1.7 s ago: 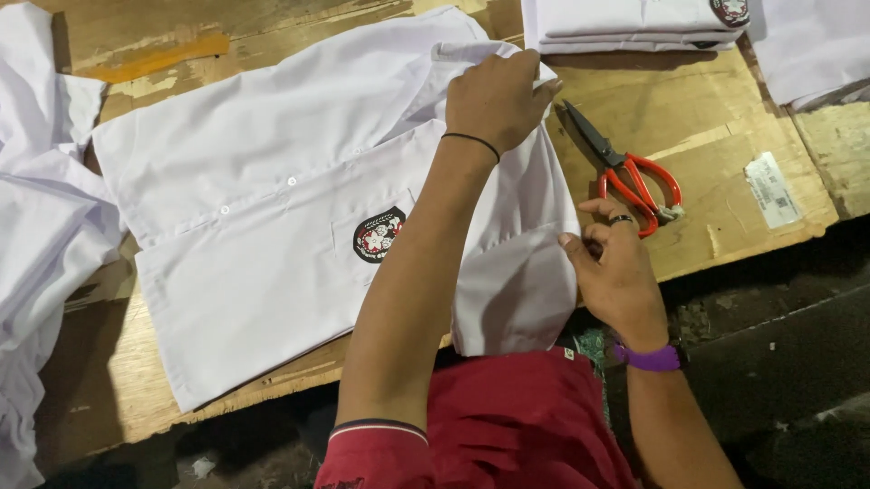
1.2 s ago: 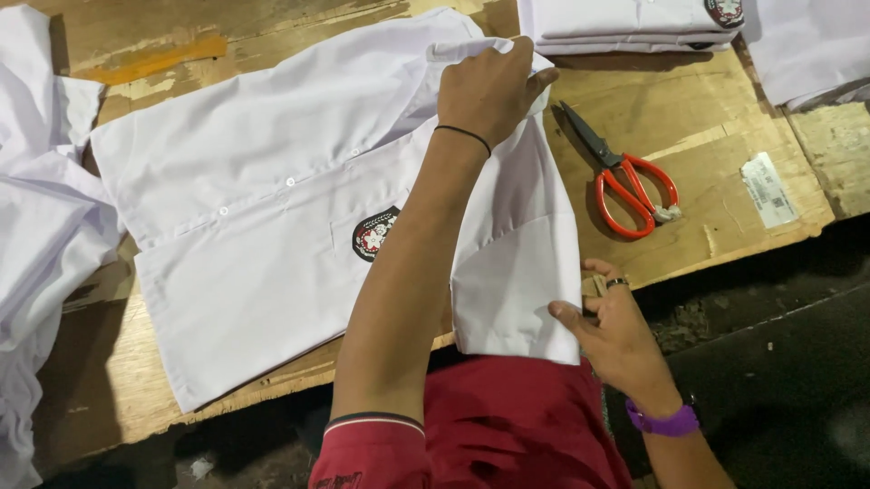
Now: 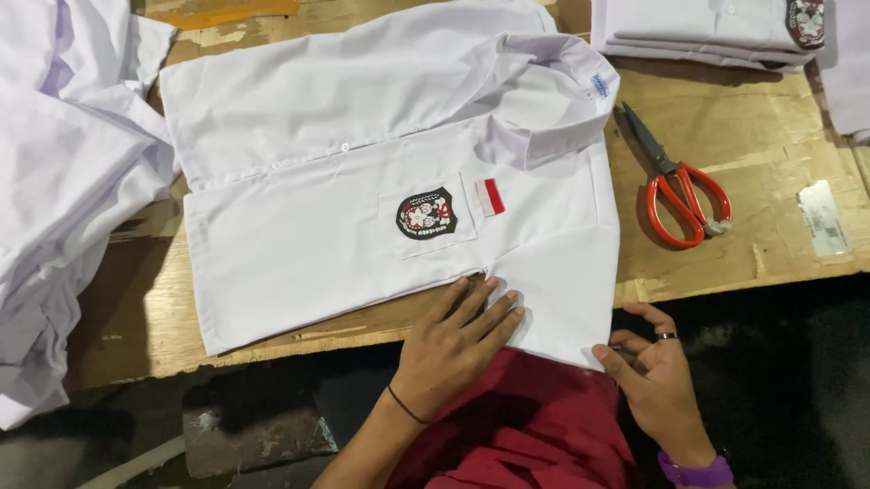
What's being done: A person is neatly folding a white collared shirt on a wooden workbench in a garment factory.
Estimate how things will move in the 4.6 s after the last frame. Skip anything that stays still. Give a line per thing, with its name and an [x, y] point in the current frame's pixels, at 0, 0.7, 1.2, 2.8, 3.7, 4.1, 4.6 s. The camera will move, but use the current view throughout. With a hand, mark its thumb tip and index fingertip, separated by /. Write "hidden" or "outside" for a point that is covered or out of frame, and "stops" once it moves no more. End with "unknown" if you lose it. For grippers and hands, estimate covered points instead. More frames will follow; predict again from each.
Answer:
white collared shirt with pocket badge: [391, 166] [390, 162] [383, 149] [403, 179] [371, 195] [368, 181] [384, 180]
left hand: [501, 324]/[522, 312] [275, 179]/[251, 138] [270, 205]/[239, 170] [293, 408]/[293, 422] [299, 461]/[305, 452] [337, 391]/[334, 395] [425, 385]/[408, 358]
right hand: [599, 351]/[624, 307] [530, 228]/[572, 168] [487, 167]/[516, 132] [421, 75]/[435, 54] [369, 115]/[371, 79] [444, 296]/[452, 242] [493, 290]/[498, 241]

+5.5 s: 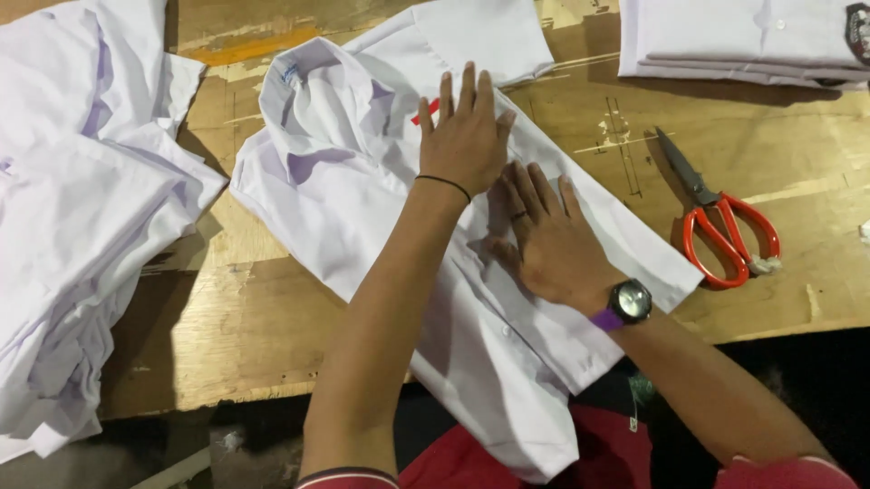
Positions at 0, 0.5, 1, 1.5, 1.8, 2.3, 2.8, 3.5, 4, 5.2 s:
white collared shirt with pocket badge: [438, 231] [442, 224] [432, 195] [431, 192] [429, 193] [425, 195] [425, 191] [424, 192] [418, 203] [413, 238]
left hand: [503, 121]/[483, 80] [495, 112]/[472, 68] [481, 82]/[460, 39] [477, 80]/[454, 37] [477, 80]/[452, 37] [476, 80]/[453, 39] [475, 81]/[452, 38] [477, 73]/[448, 29] [217, 144]/[239, 106] [225, 386]/[153, 327]
right hand: [484, 241]/[502, 177] [547, 291]/[585, 225] [491, 180]/[534, 129] [571, 238]/[605, 187] [548, 233]/[603, 181] [465, 262]/[509, 206] [515, 327]/[550, 262] [561, 237]/[610, 192] [560, 229]/[607, 183] [527, 180]/[530, 154]

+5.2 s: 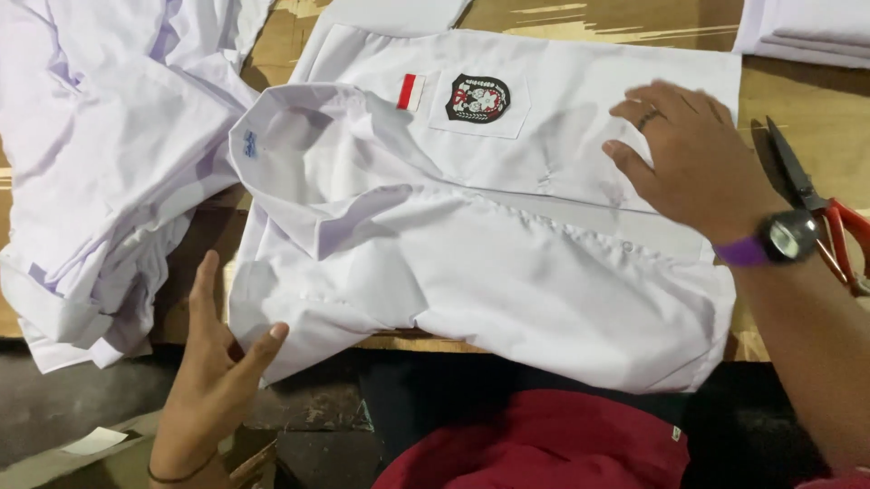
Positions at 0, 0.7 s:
left hand: [279, 322]/[212, 254] [284, 413]/[289, 364]
right hand: [614, 149]/[619, 121] [681, 263]/[690, 249]

